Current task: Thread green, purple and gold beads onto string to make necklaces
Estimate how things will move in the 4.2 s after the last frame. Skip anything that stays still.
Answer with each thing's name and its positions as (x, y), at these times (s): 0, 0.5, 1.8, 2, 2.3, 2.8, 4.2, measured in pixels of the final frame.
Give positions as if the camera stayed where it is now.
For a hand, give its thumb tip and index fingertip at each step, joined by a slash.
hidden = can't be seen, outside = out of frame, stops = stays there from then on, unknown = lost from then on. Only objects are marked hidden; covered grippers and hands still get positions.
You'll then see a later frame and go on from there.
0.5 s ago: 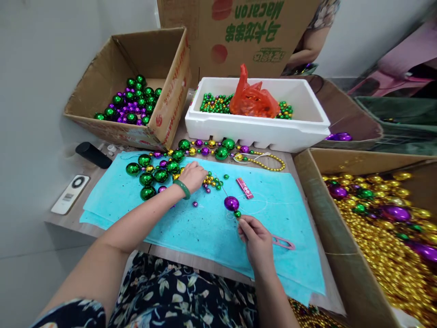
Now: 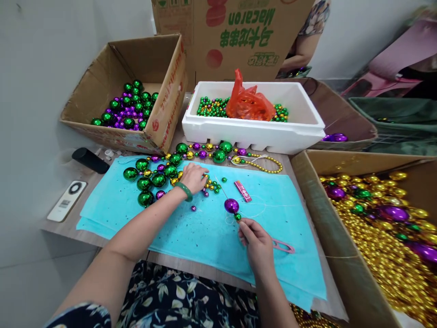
beading needle with string: (225, 194) (213, 197) (205, 198) (189, 208) (178, 203) (183, 203) (188, 202)
small green bead: (238, 217) (229, 216) (219, 218) (208, 223) (203, 225) (207, 224) (221, 227)
large purple bead: (231, 206) (220, 206) (211, 211) (197, 217) (189, 218) (194, 216) (211, 223)
small gold bead: hidden (194, 172) (206, 204) (191, 210) (181, 211) (186, 209) hidden
large green bead: (145, 198) (145, 198) (145, 199) (141, 191) (154, 188) (156, 188) (183, 214)
left hand: (207, 179)/(210, 177) (194, 171)/(197, 170) (151, 199)/(147, 191) (145, 190)/(144, 186) (152, 182)/(155, 183) (159, 191)/(157, 179) (196, 224)/(190, 199)
right hand: (240, 221)/(239, 223) (231, 222)/(230, 224) (220, 222)/(220, 222) (210, 227)/(209, 226) (206, 229)/(204, 230) (211, 229)/(210, 230) (219, 229)/(223, 220)

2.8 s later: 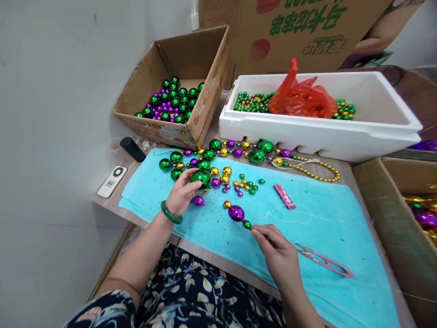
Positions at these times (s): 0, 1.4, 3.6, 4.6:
beading needle with string: (219, 199) (224, 199) (223, 224) (240, 210)
small green bead: (247, 224) (262, 231) (257, 247) hidden
large purple bead: (236, 213) (254, 224) (262, 240) (273, 230)
small gold bead: (227, 205) hidden (259, 228) (269, 221)
large green bead: (201, 179) (233, 209) (252, 220) (244, 202)
left hand: (202, 182)/(198, 171) (242, 221)/(234, 195) (249, 229)/(249, 212) (222, 193)/(223, 186)
right hand: (252, 230)/(249, 231) (260, 232)/(263, 224) (210, 228)/(197, 222) (249, 229)/(245, 228)

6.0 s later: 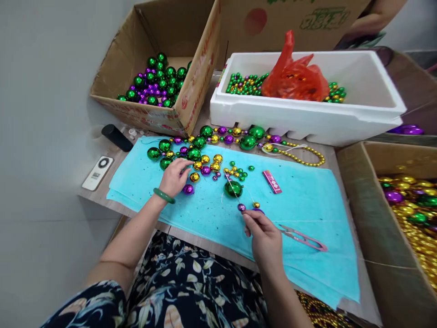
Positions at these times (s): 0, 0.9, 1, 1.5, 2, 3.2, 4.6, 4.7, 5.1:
beading needle with string: (233, 190) (227, 199) (228, 199) (227, 199) (231, 199) (230, 201) (227, 182) stops
large gold bead: (195, 178) (196, 161) (198, 163) (211, 178) (217, 178) (223, 188) (234, 191) stops
left hand: (191, 167)/(196, 164) (193, 158)/(199, 156) (193, 159)/(200, 158) (211, 182)/(216, 167) (216, 184)/(222, 169) (221, 198)/(233, 182) (210, 158)/(215, 152) (210, 158)/(214, 151) (207, 159)/(212, 153)

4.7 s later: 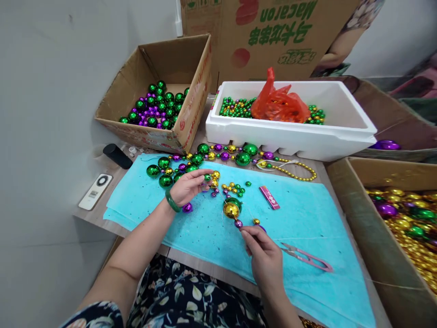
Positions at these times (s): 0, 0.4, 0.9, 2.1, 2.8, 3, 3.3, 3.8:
beading needle with string: (225, 200) (222, 201) (211, 195) (208, 203) (206, 204) (208, 206) (210, 209) (217, 207)
small purple bead: (238, 223) (237, 224) (229, 224) (230, 228) (228, 226) (229, 226) (227, 226) hidden
large gold bead: (231, 210) (229, 211) (222, 212) (221, 217) (220, 217) (221, 217) (220, 218) hidden
small green bead: (208, 178) (205, 178) (215, 202) (212, 207) (211, 209) (213, 209) (213, 212) hidden
large purple bead: (187, 208) (187, 208) (187, 208) (188, 188) (193, 197) (195, 198) (201, 204) (214, 218)
left hand: (207, 177)/(211, 171) (204, 178)/(209, 173) (208, 198)/(214, 179) (190, 195)/(192, 182) (196, 205)/(197, 190) (199, 208)/(198, 191) (205, 215)/(206, 197) (207, 202)/(216, 207)
right hand: (243, 231)/(240, 231) (241, 232)/(239, 231) (232, 231)/(231, 231) (235, 234)/(234, 236) (233, 232)/(231, 232) (233, 232)/(232, 233) (228, 230)/(229, 230) (220, 222)/(217, 211)

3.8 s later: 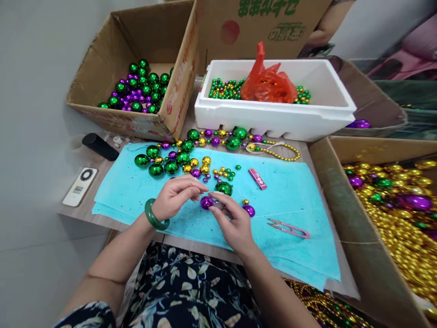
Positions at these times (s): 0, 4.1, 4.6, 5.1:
large purple bead: (207, 202) (210, 211) stops
right hand: (212, 206)/(209, 195) outside outside unknown

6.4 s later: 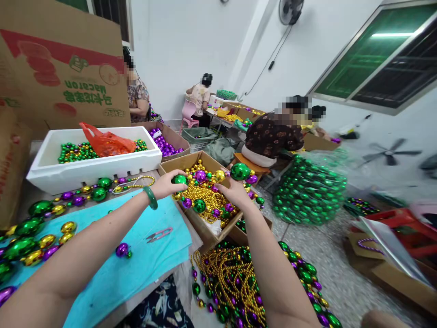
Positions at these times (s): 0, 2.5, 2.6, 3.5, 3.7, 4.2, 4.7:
green, purple and gold bead necklace: (215, 185) (18, 15) outside (118, 179) (116, 179) stops
left hand: (187, 187)/(187, 178) outside unknown

